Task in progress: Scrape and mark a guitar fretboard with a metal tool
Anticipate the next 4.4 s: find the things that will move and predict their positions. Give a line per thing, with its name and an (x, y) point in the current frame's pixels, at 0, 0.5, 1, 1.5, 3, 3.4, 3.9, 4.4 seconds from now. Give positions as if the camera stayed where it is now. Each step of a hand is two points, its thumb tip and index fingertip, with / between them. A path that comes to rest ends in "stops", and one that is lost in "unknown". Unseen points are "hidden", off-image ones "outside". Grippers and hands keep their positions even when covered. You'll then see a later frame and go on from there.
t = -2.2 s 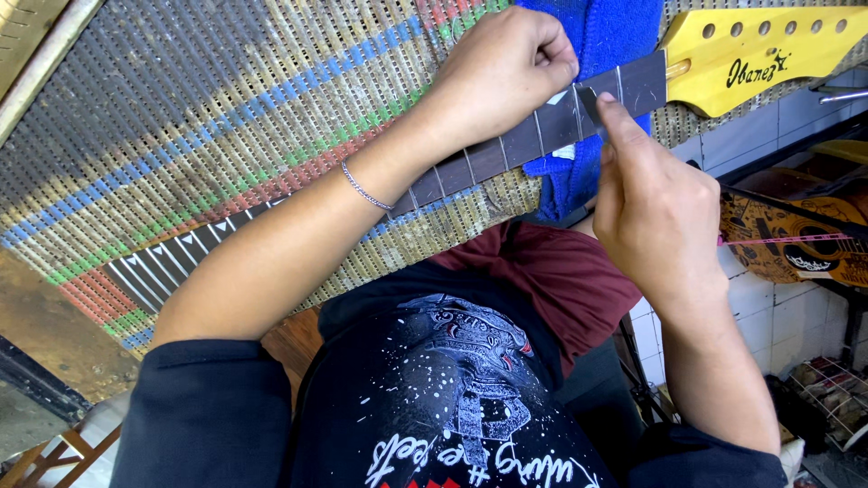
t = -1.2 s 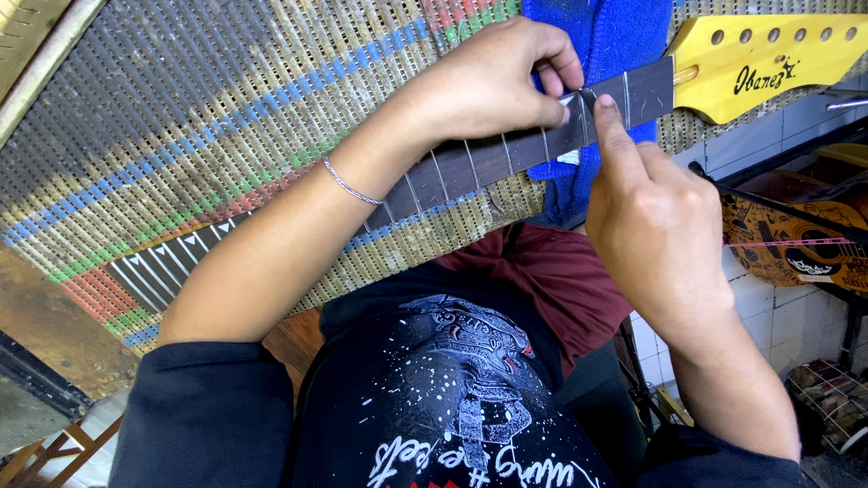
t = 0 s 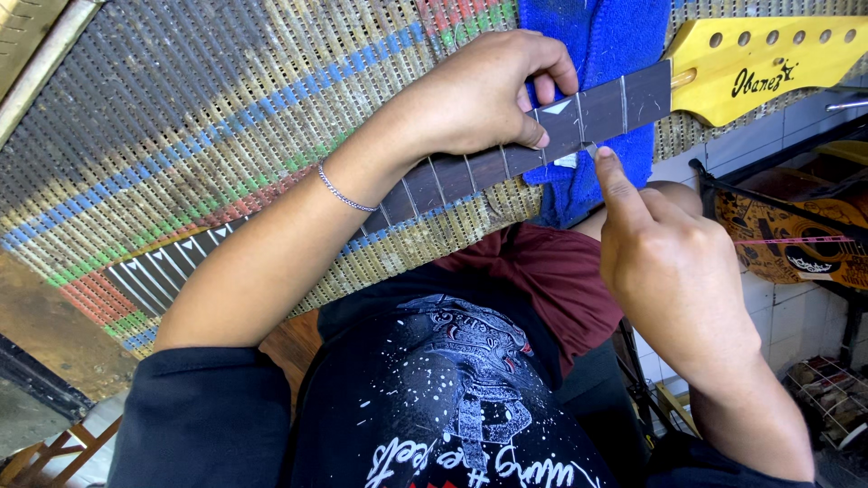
flat metal scraper blade: (593, 150) (649, 148) (593, 129) stops
left hand: (542, 151)/(565, 99) (581, 119)/(607, 78) (588, 97)/(584, 96) (586, 87)/(581, 89) (602, 95)/(593, 96) (594, 95)/(581, 96) (597, 97)/(585, 95) (602, 95)/(591, 96)
right hand: (623, 216)/(604, 149) (648, 184)/(670, 156) (601, 163)/(599, 160) (596, 163)/(595, 158) stops

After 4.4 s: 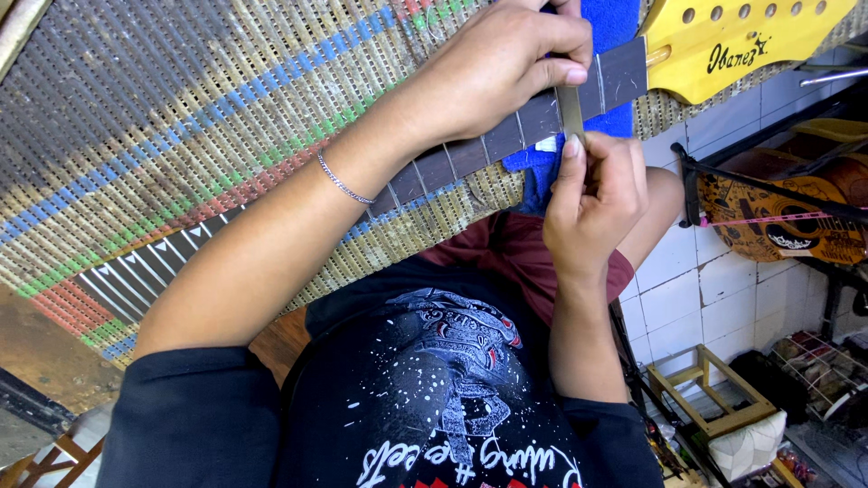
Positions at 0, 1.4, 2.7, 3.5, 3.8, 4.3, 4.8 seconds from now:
flat metal scraper blade: (570, 110) (560, 101) (562, 106) (556, 105) (560, 98) stops
left hand: (581, 78)/(569, 80) (547, 97)/(548, 87) (549, 79)/(544, 78) (538, 77)/(535, 84) (543, 68)/(539, 74) (538, 69)/(538, 76) (542, 61)/(537, 67)
right hand: (578, 142)/(573, 148) (574, 146)/(580, 131) (567, 140)/(566, 135) (563, 138)/(563, 137) (566, 129)/(564, 128) stops

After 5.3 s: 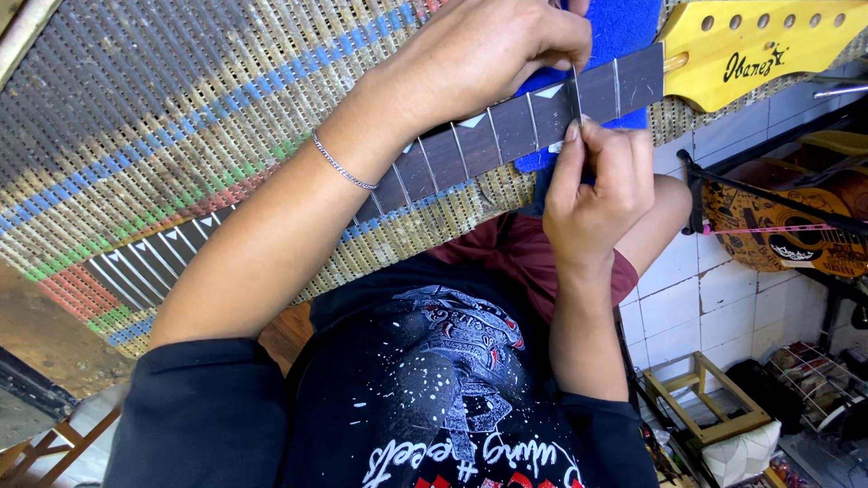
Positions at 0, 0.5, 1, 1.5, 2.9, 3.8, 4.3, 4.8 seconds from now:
flat metal scraper blade: (575, 98) (570, 100) (574, 110) (572, 121) (565, 112) (565, 107) (574, 99) (577, 99)
left hand: (554, 58)/(550, 71) (555, 70)/(551, 77) (560, 74)/(558, 84) (558, 96)/(559, 103) (555, 79)/(546, 81) (548, 71)/(544, 80) (562, 60)/(553, 65) (556, 60)/(545, 64)
right hand: (579, 130)/(576, 132) (572, 133)/(571, 135) (580, 141)/(579, 140) (575, 153)/(576, 152) (567, 144)/(576, 178) (569, 136)/(581, 172) (569, 135)/(578, 167) (579, 132)/(587, 167)

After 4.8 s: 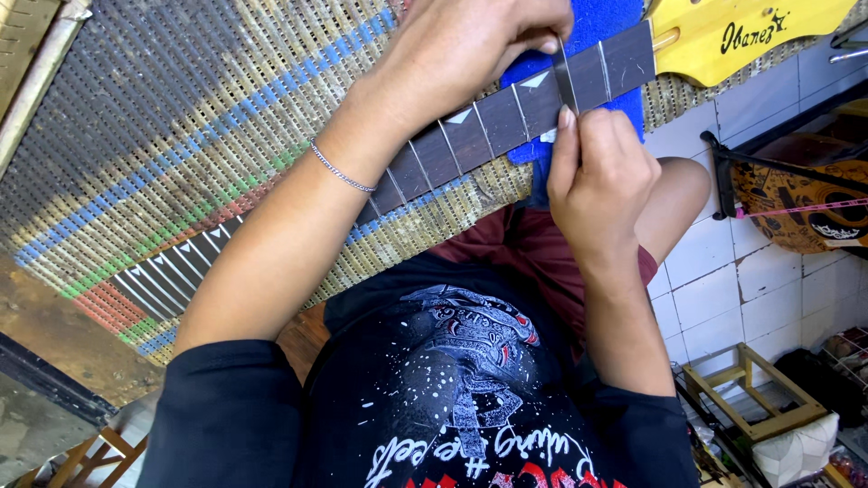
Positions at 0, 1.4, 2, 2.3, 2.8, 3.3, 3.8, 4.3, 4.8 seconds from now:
flat metal scraper blade: (564, 81) (568, 113) (548, 129) (540, 127) (564, 94) (538, 110) (571, 86) (553, 109) (594, 91)
left hand: (540, 43)/(528, 48) (573, 85)/(565, 85) (558, 106)/(539, 105) (555, 103)/(538, 105) (556, 63)/(547, 66) (533, 86)/(538, 86) (562, 47)/(564, 47) (549, 85)/(551, 89) (578, 68)/(583, 65)
right hand: (570, 115)/(582, 150) (565, 144)/(577, 170) (542, 158)/(559, 184) (534, 157)/(551, 190) (567, 121)/(580, 152) (542, 138)/(564, 170) (576, 116)/(586, 151) (555, 142)/(570, 174) (596, 109)/(606, 76)

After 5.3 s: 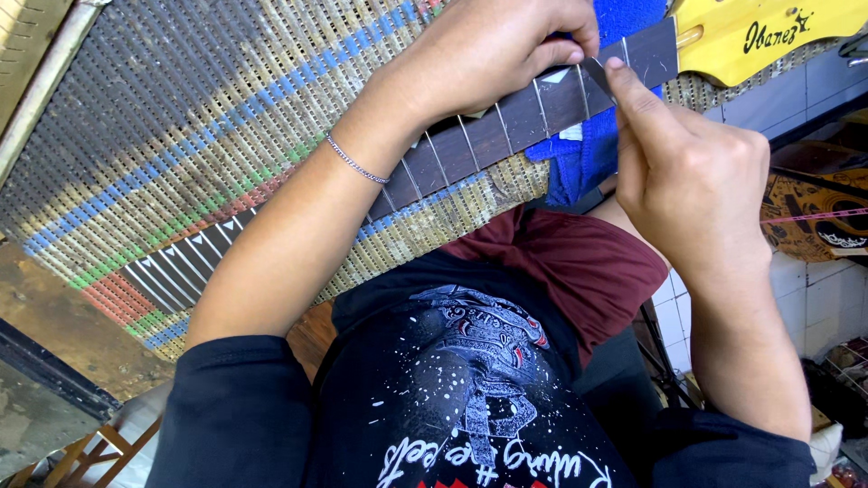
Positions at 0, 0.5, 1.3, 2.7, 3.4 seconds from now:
flat metal scraper blade: (598, 77) (590, 74) (591, 95) (607, 83) (586, 68)
left hand: (580, 58)/(581, 54) (578, 60)/(577, 60) (566, 88)/(577, 60) (586, 48)/(577, 43) (573, 23)/(570, 22)
right hand: (628, 108)/(613, 62) (637, 110)/(604, 63) (639, 149)/(612, 85) (610, 127)/(620, 122) (592, 121)/(601, 102)

